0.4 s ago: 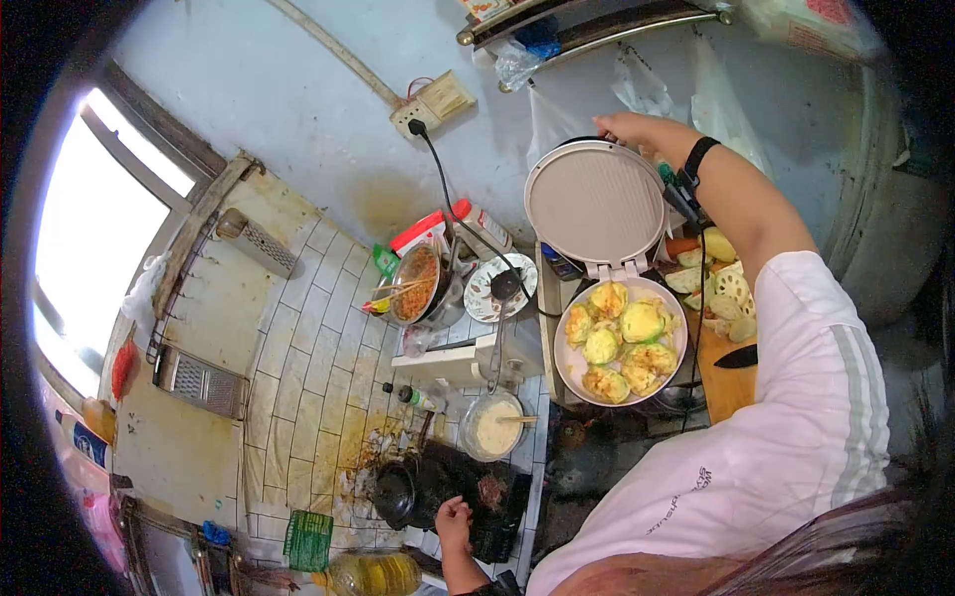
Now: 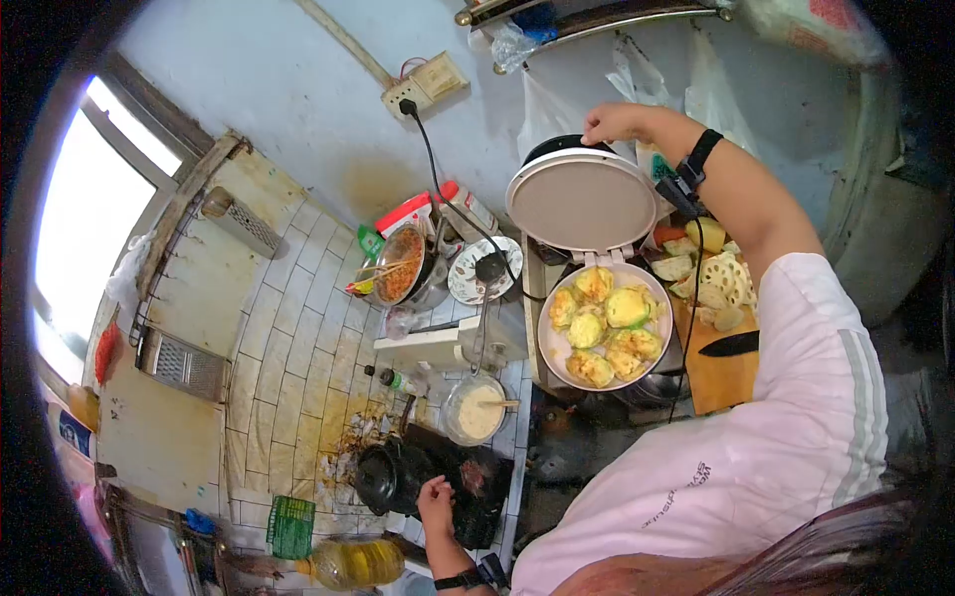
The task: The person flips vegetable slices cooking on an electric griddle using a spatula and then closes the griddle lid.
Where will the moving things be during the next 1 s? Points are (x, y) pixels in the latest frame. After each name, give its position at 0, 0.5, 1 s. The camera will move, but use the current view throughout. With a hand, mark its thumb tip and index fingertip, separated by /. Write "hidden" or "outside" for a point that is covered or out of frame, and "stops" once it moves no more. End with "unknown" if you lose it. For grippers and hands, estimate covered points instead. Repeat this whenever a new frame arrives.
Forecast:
white electric griddle lid: (582, 198) (581, 316) (587, 342)
left hand: (446, 482)/(443, 473) (444, 484)/(443, 476) (452, 465)/(450, 455)
right hand: (584, 138)/(590, 138) (608, 330)/(602, 310) (628, 368)/(624, 346)

